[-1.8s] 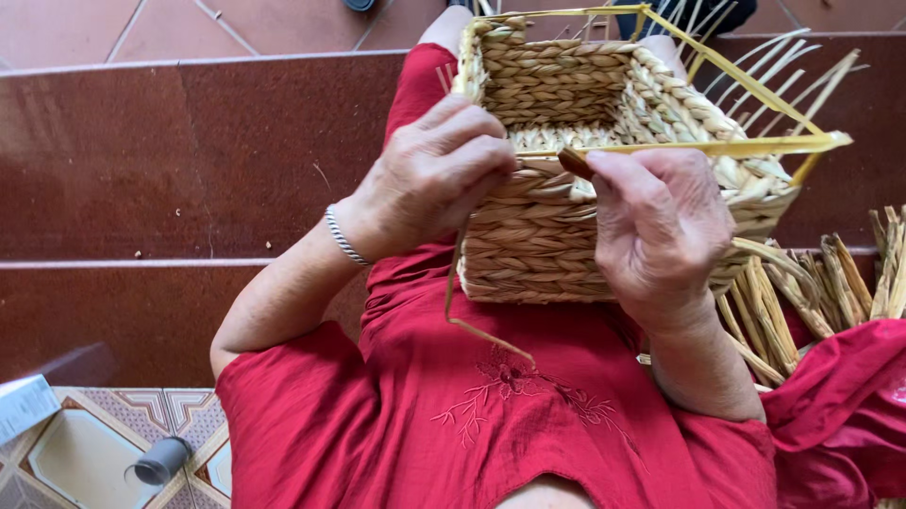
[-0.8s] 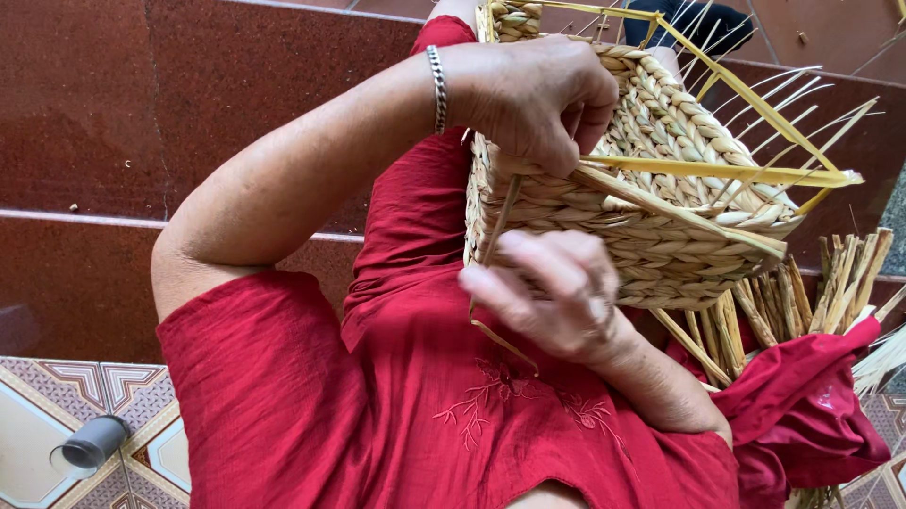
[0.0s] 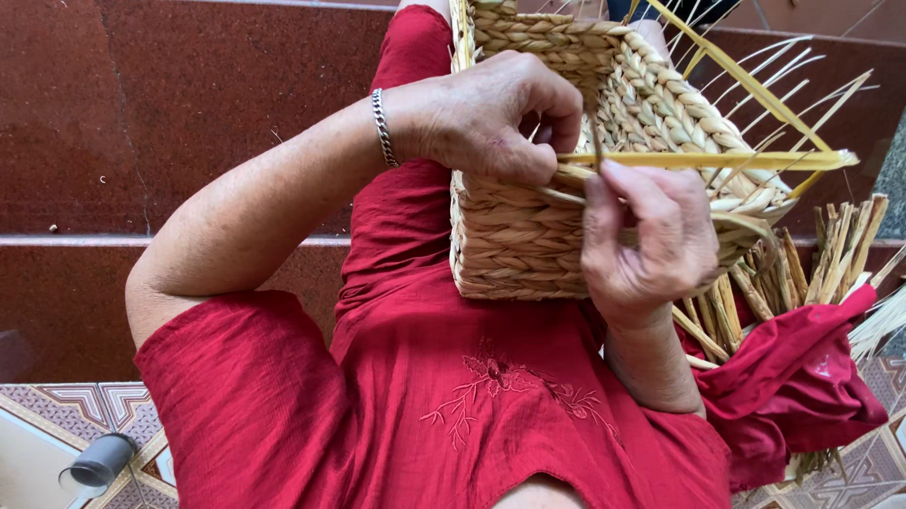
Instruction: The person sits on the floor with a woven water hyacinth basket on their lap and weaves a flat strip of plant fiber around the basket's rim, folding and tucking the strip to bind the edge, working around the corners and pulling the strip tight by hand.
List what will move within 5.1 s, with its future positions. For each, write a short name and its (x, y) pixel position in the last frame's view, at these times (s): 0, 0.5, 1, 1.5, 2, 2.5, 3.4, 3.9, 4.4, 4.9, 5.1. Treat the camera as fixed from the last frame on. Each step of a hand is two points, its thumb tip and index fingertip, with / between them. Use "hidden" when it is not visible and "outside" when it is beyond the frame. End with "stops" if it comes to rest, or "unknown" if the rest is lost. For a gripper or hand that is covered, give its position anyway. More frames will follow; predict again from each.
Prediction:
woven water hyacinth basket: (595, 156) (612, 155) (620, 150) (615, 151) (617, 152) (624, 155) (617, 150) (615, 153) (569, 132) (542, 142) (545, 131)
long flat fiber strip: (736, 222) (768, 225) (791, 214) (778, 209) (782, 217) (802, 222) (635, 178) (628, 188) (771, 250) (602, 129) (627, 88)
short thin fiber strip: (597, 141) (584, 137) (534, 190) (610, 94) (657, 78) (666, 124) hidden hidden hidden hidden hidden
left hand: (549, 163)/(554, 153) (545, 135)/(564, 149) (559, 158)/(577, 151) (596, 50)/(589, 39) (646, 57)/(626, 78) (633, 135)/(642, 118) (607, 124)/(593, 116) (585, 154)/(574, 134) (588, 138)/(572, 115) (593, 83)/(599, 47) (591, 72)/(602, 41)
right hand: (600, 170)/(623, 163) (578, 188)/(580, 165) (566, 187)/(583, 157) (570, 185)/(593, 167) (558, 195)/(549, 167) (568, 189)/(580, 188) (663, 150)/(676, 148) (669, 154)/(681, 158) (596, 163)/(610, 157) (632, 149)/(642, 111) (633, 116)/(645, 91)

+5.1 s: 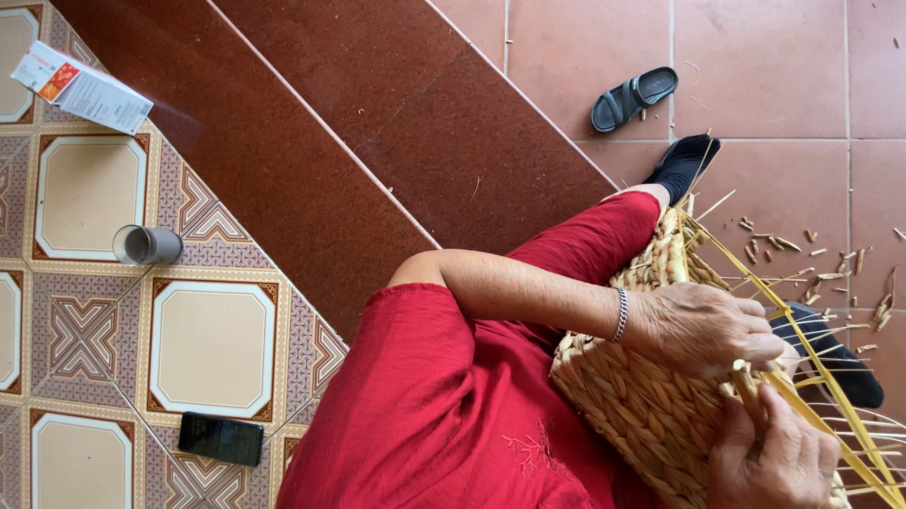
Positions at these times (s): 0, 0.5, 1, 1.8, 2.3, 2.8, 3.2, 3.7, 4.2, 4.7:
woven water hyacinth basket: (679, 370) (714, 392) (718, 420) (743, 443) (739, 437) (741, 434) (742, 436) (733, 434) (732, 437) (736, 445)
long flat fiber strip: (750, 396) (763, 394) outside (804, 396) (748, 337) (698, 283) (741, 365) (754, 388) (749, 371) (694, 315)
short thin fiber strip: hidden hidden hidden hidden (672, 376) (648, 382) (648, 382) (625, 374) (635, 389) hidden
left hand: (745, 368)/(767, 360) (725, 385)/(759, 372) (781, 393)/(761, 397) (753, 363)/(815, 371) unknown
right hand: (741, 414)/(762, 408) (789, 416)/(795, 416) (737, 395)/(769, 447) (669, 438)/(724, 444) (671, 408)/(735, 411) (683, 414)/(715, 395) (677, 412)/(711, 393) (674, 408)/(706, 393) (670, 405)/(708, 421) (667, 405)/(703, 415)

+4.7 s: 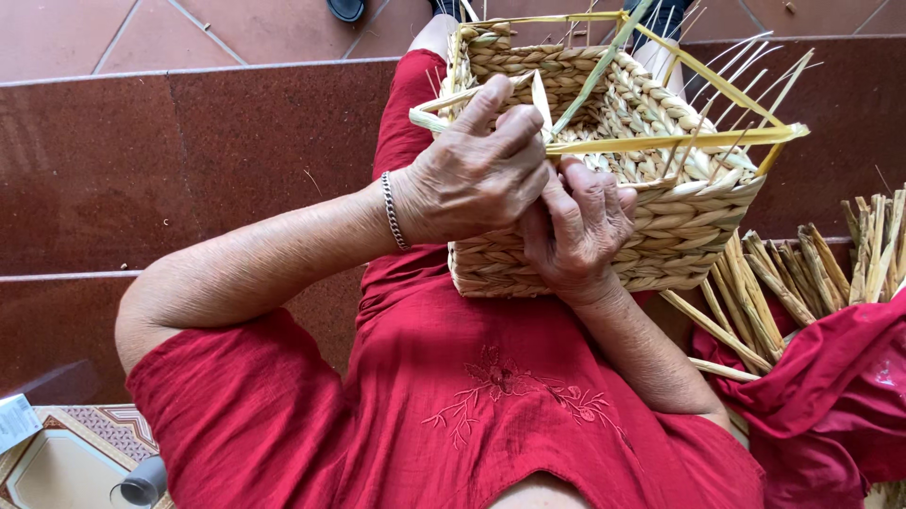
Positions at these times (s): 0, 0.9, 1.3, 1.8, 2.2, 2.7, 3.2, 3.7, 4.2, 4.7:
woven water hyacinth basket: (595, 163) (591, 163) (592, 168) (589, 168) (580, 158) (532, 129) (537, 128) (561, 155) (576, 162) (577, 159)
long flat fiber strip: (460, 96) (476, 92) (489, 90) (497, 89) (525, 99) (618, 112) (630, 113) (599, 273) (628, 331) (615, 366)
left hand: (527, 177)/(521, 157) (513, 167)/(519, 139) (507, 150)/(530, 105) (510, 155)/(508, 136) (529, 179)/(534, 158) outside outside (584, 297)/(586, 279) (503, 186)/(509, 150) (500, 174)/(506, 159)
right hand: (525, 189)/(544, 170) (525, 189)/(540, 163) (523, 188)/(539, 162) (520, 185)/(535, 159) (526, 179)/(542, 156) (526, 114)/(533, 89) (523, 107)/(533, 83) (530, 152)/(571, 130) (541, 174)/(561, 160) (544, 201)/(555, 194)

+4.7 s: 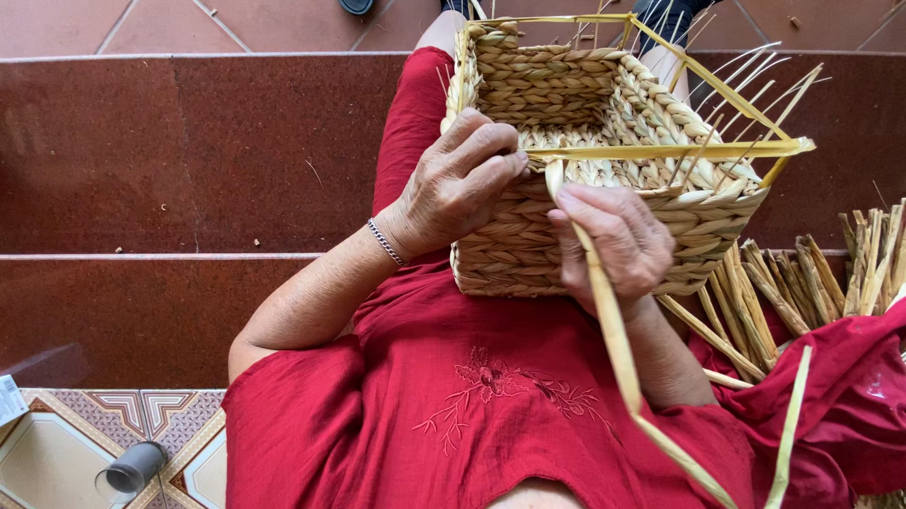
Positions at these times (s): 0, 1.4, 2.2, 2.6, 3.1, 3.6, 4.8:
woven water hyacinth basket: (595, 163) (594, 177) (593, 175) (595, 171) (599, 178) (599, 175) (629, 179)
long flat fiber strip: (626, 375) (666, 101) (629, 206) (650, 211) (537, 316) (434, 364) (592, 133)
left hand: (514, 175)/(522, 160) (566, 169)/(574, 149) (528, 167)/(573, 108) (542, 184)/(535, 158) (542, 195)/(553, 138) (568, 174)/(569, 138) (591, 85)/(598, 94)
right hand: (558, 204)/(570, 197) (722, 53)/(747, 74) (606, 212)/(630, 206) (538, 250)/(566, 265) (492, 326)/(535, 323) (472, 406)/(469, 356) (659, 237)/(666, 227)

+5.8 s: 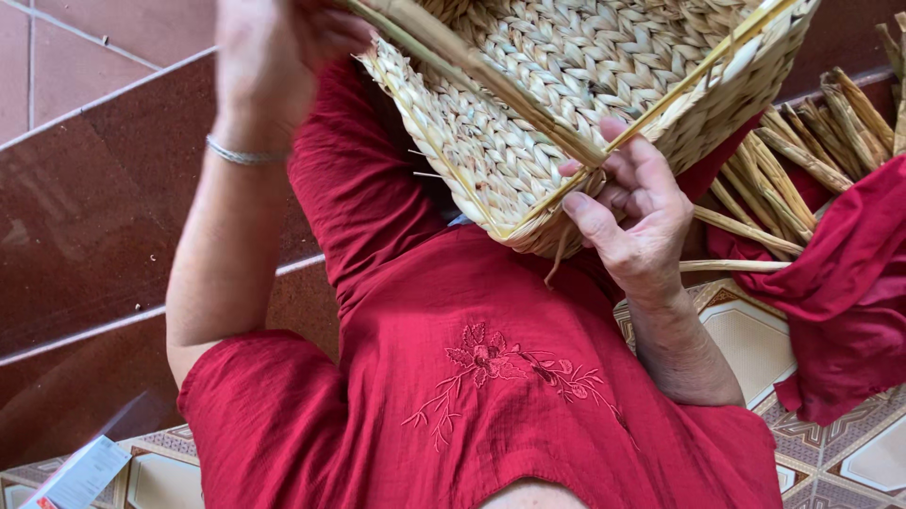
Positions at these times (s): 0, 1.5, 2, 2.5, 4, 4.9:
woven water hyacinth basket: (573, 85) (576, 99) (573, 96) (575, 96) (566, 97) (583, 101)
long flat fiber strip: (460, 59) (408, 165) (404, 164) (433, 158) (713, 323) (587, 214)
left hand: outside (534, 123)/(536, 115) (557, 153)/(558, 136) (556, 158)/(560, 145) (554, 179)/(567, 166) (571, 209)/(588, 149)
right hand: (575, 198)/(613, 123) (568, 205)/(626, 152) (565, 205)/(594, 188) (563, 204)/(590, 194) outside (588, 232)/(613, 232)

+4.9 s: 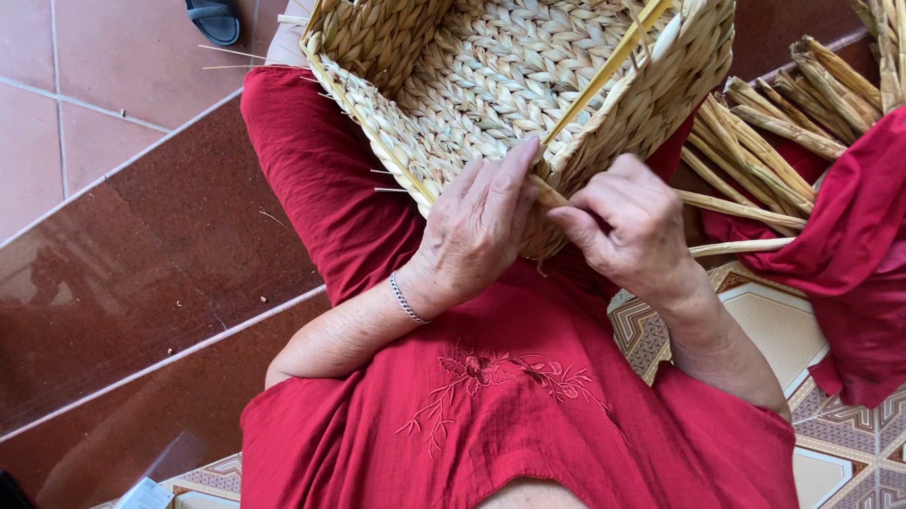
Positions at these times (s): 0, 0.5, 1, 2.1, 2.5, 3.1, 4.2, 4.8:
long flat fiber strip: (552, 198) (541, 221) (548, 272) (393, 153) (386, 148) (418, 105) (398, 119) (398, 119)
short thin fiber strip: (540, 252) (540, 252) (540, 252) (540, 252) (493, 241) (503, 244) hidden (483, 231)
left hand: (533, 194)/(530, 131) (510, 202)/(514, 154) (518, 214)/(528, 173) (391, 166)/(409, 159) (508, 197)/(511, 165) (501, 176)/(518, 164) (474, 246)/(484, 226) (432, 175)/(435, 153)
right hand: (555, 215)/(581, 212) (544, 245)/(566, 268) (556, 296)/(565, 306) (532, 197)/(558, 169) (522, 200)/(555, 172) (524, 191)/(566, 171) (506, 228)/(506, 206) (498, 227)/(505, 191)

